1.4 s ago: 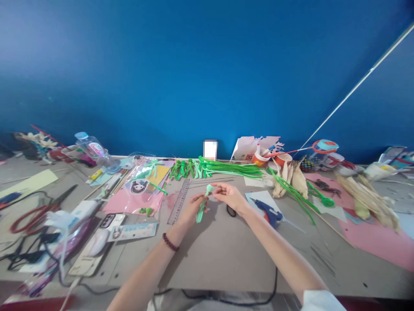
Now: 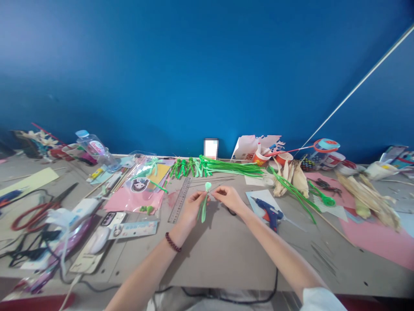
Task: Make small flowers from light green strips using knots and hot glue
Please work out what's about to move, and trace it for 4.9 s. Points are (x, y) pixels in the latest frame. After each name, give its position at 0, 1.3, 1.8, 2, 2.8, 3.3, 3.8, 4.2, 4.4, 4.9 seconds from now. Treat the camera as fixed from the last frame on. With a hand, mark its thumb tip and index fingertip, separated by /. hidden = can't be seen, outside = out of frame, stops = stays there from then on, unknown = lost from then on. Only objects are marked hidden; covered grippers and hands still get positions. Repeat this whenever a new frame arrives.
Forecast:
left hand: (209, 193)/(207, 196) (209, 194)/(207, 193) (213, 197)/(211, 197) (213, 197)/(211, 197) (212, 194)/(210, 198) (213, 196)/(211, 197) stops
right hand: (213, 194)/(214, 198) (215, 198)/(212, 191) (214, 196)/(211, 187) (213, 196)/(211, 186) (214, 198)/(211, 188) (214, 196)/(212, 188) (213, 198)/(211, 191) (215, 201)/(211, 197) stops

